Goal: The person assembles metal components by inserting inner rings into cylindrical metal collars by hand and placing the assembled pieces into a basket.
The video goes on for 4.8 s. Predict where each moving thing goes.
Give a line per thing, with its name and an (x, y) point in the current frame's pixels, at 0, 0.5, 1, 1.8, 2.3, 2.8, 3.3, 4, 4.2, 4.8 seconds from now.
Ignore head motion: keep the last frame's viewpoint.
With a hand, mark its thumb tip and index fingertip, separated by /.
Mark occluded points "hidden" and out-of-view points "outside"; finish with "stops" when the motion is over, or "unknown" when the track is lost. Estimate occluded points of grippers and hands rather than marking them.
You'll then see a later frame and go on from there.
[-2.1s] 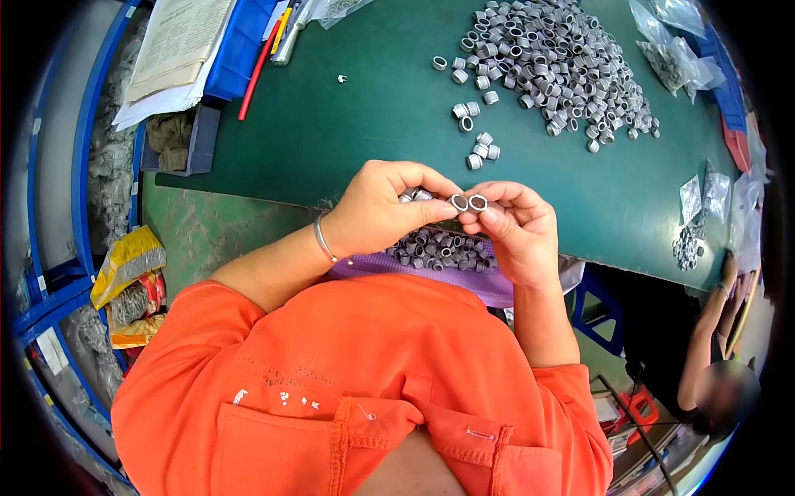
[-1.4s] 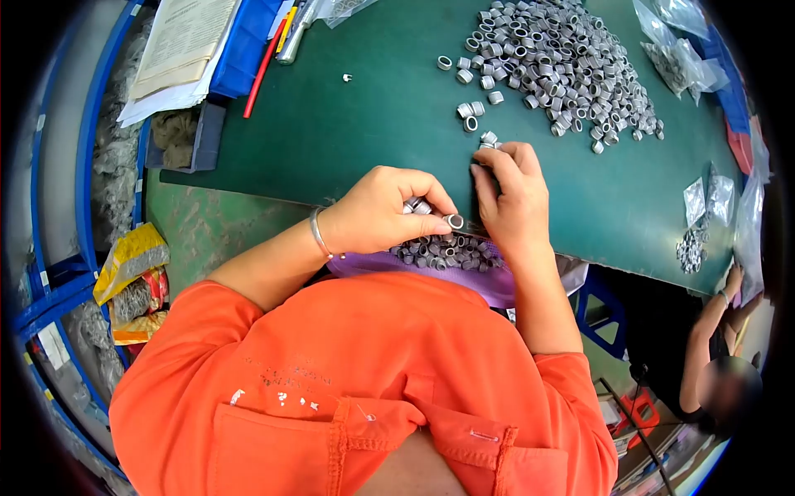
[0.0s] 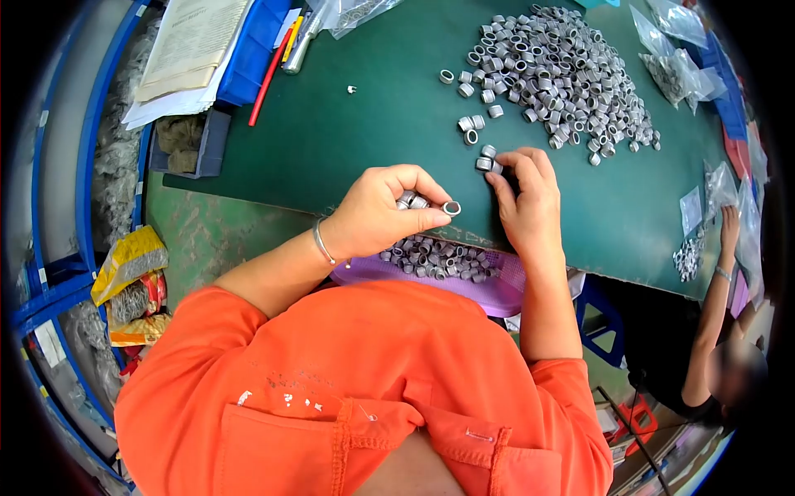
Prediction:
handful of metal collars: (412, 202) (414, 199) (414, 202) (419, 201) (427, 187) (405, 194) (413, 192) (418, 212) (420, 206) (416, 198)
metal collar: (452, 208) (453, 205) (454, 207) (435, 197) hidden hidden hidden hidden hidden hidden
metal collar: (496, 167) (489, 205) (487, 219) hidden hidden hidden hidden hidden hidden hidden
metal collar: (483, 164) (483, 164) (483, 164) (483, 164) (487, 167) (435, 195) (465, 200) (456, 213) (458, 208) (455, 203)
metal collar: (488, 151) (488, 151) (488, 151) (488, 151) (488, 151) (488, 151) (488, 151) (480, 184) (484, 198) (480, 211)
left hand: (446, 214)/(445, 203) (444, 214)/(443, 204) (445, 217)/(446, 204) (447, 211)/(446, 201) (442, 189)/(441, 184) (412, 168)/(419, 167) (444, 201)/(445, 189) (447, 220)/(443, 208) (448, 218)/(445, 204) (449, 211)/(452, 193)
right hand: (501, 175)/(507, 157) (504, 200)/(491, 193) (501, 216)/(493, 207) (475, 206)/(479, 196) (497, 176)/(498, 163) (444, 207)/(450, 181) (464, 208)/(469, 194) (474, 196)/(487, 180) (475, 210)/(491, 189) (475, 223)/(482, 199)

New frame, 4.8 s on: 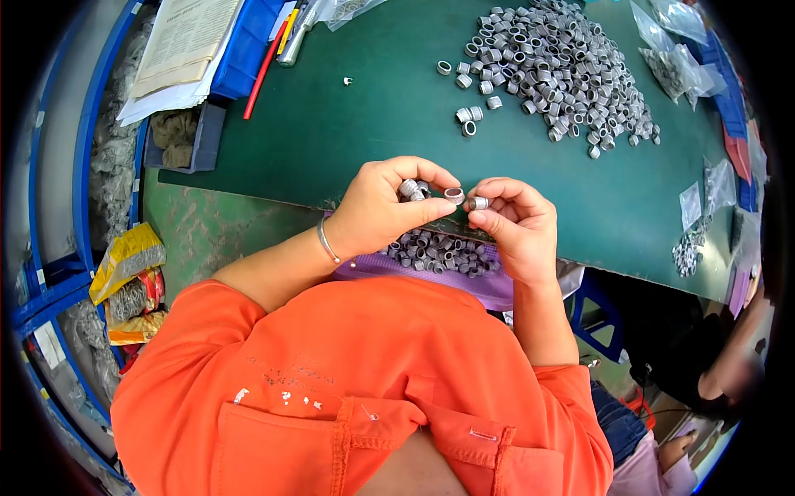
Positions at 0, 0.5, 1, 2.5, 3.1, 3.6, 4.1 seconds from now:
handful of metal collars: (414, 190) (406, 186) (408, 196) (409, 190) (436, 182) (421, 203) (415, 201)
metal collar: (453, 195) (456, 196) (448, 218) hidden hidden hidden hidden
metal collar: (478, 203) (480, 194) (494, 197) hidden hidden hidden hidden
metal collar: hidden hidden hidden (494, 114) (491, 183) (463, 181) hidden
metal collar: hidden hidden hidden hidden (511, 121) (511, 121) (518, 149)
left hand: (447, 203)/(450, 185) (443, 191)/(451, 186) (438, 206)/(447, 203) (438, 202)/(442, 201) (475, 190)/(478, 184) (450, 181)/(460, 186) (434, 176)/(439, 176)
right hand: (474, 216)/(481, 191) (485, 201)/(479, 181) (513, 194)/(485, 186) (498, 121)/(503, 110) (487, 188)/(532, 132) (525, 157)/(526, 144) (516, 161)/(539, 122)

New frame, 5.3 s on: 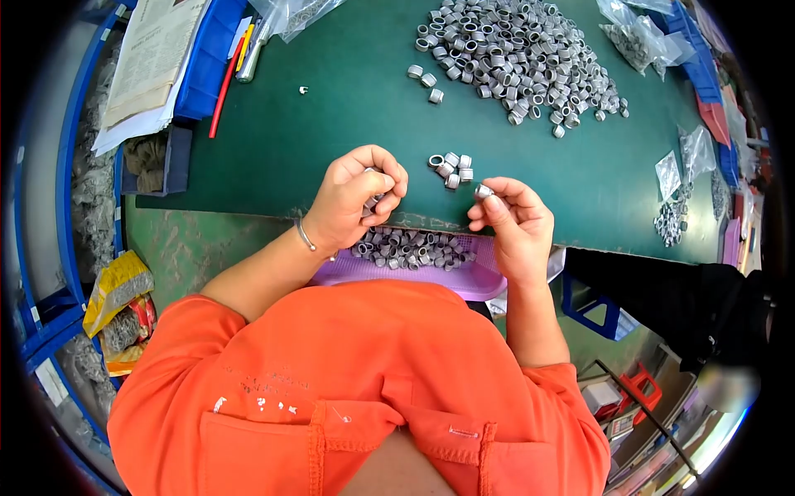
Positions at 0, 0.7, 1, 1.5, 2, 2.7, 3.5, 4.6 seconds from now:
handful of metal collars: hidden (378, 195) (368, 196) (352, 192) (353, 195) (354, 195) hidden (353, 185)
metal collar: (483, 192) (410, 187) hidden hidden hidden hidden hidden hidden
metal collar: (466, 175) (466, 175) (477, 183) (478, 187) (466, 207) hidden hidden hidden
metal collar: (452, 181) (452, 181) (452, 181) (452, 181) (452, 181) (441, 185) (442, 213) hidden
metal collar: (465, 161) (465, 161) (465, 161) (465, 161) (465, 161) (465, 161) (465, 161) (467, 183)
right hand: (487, 199)/(486, 181) (475, 185)/(477, 175) (476, 188)/(476, 171) (485, 197)/(479, 175) (474, 210)/(472, 191) (450, 196)/(456, 186) (458, 212)/(458, 197) (467, 193)/(474, 172)

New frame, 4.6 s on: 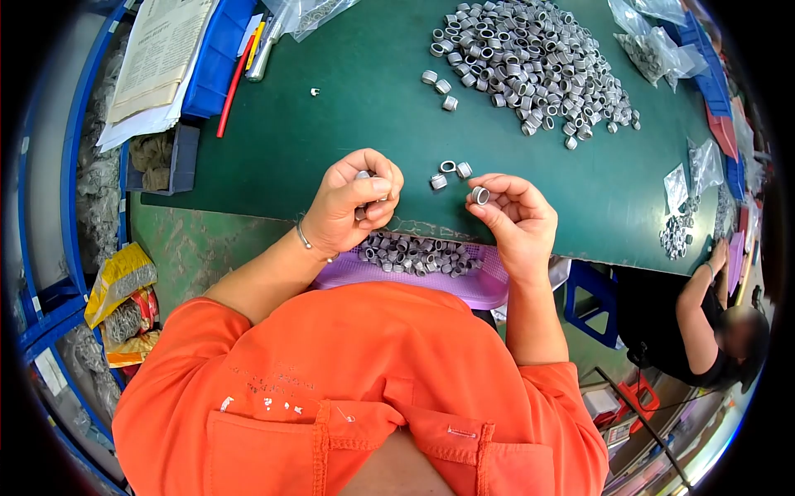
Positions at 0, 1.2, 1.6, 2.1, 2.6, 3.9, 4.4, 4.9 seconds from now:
handful of metal collars: (364, 193) (362, 209) (362, 210) (361, 195) (360, 213) (362, 190) (361, 193) (363, 212)
metal collar: (463, 170) (433, 250) hidden hidden hidden hidden hidden hidden
metal collar: (447, 166) (447, 166) (459, 173) (469, 186) hidden hidden hidden hidden
metal collar: (450, 103) (450, 103) (450, 103) (450, 103) (450, 103) hidden (480, 183) (490, 197)
right hand: (478, 205)/(486, 184) (462, 213)/(453, 200) (456, 178)/(475, 155) (471, 192)/(493, 162) (434, 191)/(440, 178) (463, 190)/(441, 167) (480, 189)/(484, 169) (501, 198)/(490, 184)

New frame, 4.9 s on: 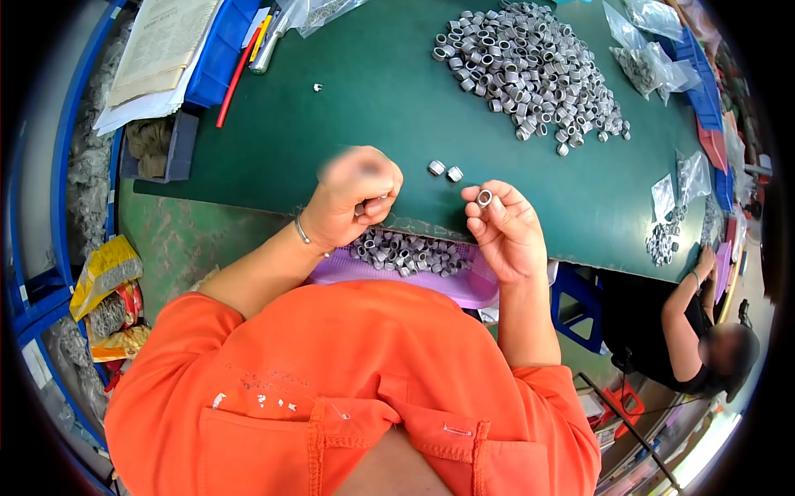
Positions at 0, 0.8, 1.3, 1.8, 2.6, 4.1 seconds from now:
handful of metal collars: (363, 206) (363, 187) (360, 189) (362, 206) (362, 206) outside
metal collar: (455, 174) (465, 192) (439, 243) hidden hidden hidden
metal collar: (436, 167) (436, 167) (436, 167) (455, 172) (461, 183) hidden
left hand: (385, 179)/(381, 177) (388, 179)/(384, 175) (386, 179)/(383, 176) (388, 181)/(385, 175) (388, 183)/(384, 176) outside
right hand: (496, 198)/(486, 185) (468, 199)/(473, 181) (441, 256)/(445, 235) (462, 174)/(458, 162) (473, 187)/(470, 173) (560, 125)/(561, 123)

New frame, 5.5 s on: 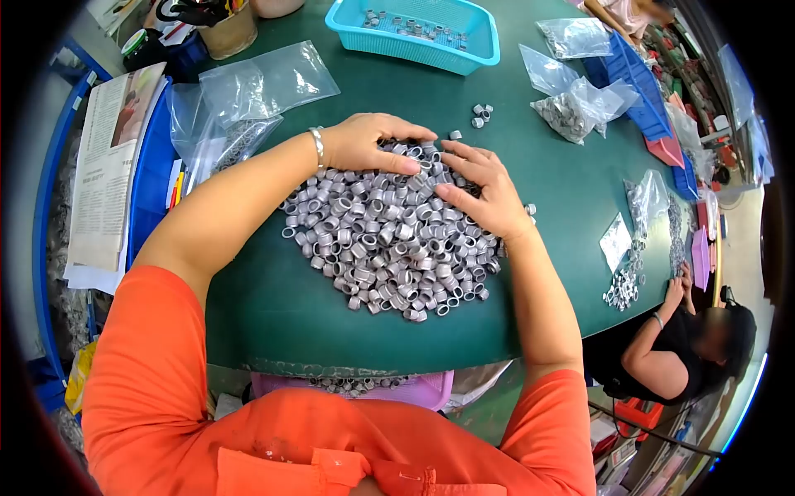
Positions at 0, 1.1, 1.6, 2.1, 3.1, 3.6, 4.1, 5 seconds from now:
pile of metal collars: (395, 233) (381, 239) (398, 240) (378, 238) stops
purple plastic basket: (353, 388) (353, 388) (353, 388) (353, 388) (367, 384) (374, 389) stops
metal collar: hidden hidden hidden hidden hidden (518, 154) (520, 206) (340, 408)
left hand: (413, 173)/(430, 140) (352, 176)/(369, 154) (357, 189)/(362, 168) (247, 337)/(247, 318) (275, 413)/(269, 401) (302, 377)/(244, 341) (344, 336)/(293, 285) (345, 392)/(342, 384)
right hand: (442, 191)/(447, 157) (526, 147)/(518, 135) (484, 164)/(474, 156) (465, 160)/(457, 150) (408, 459)/(404, 445) (529, 211)/(532, 182) (517, 204)/(522, 189) (361, 395)/(365, 386)

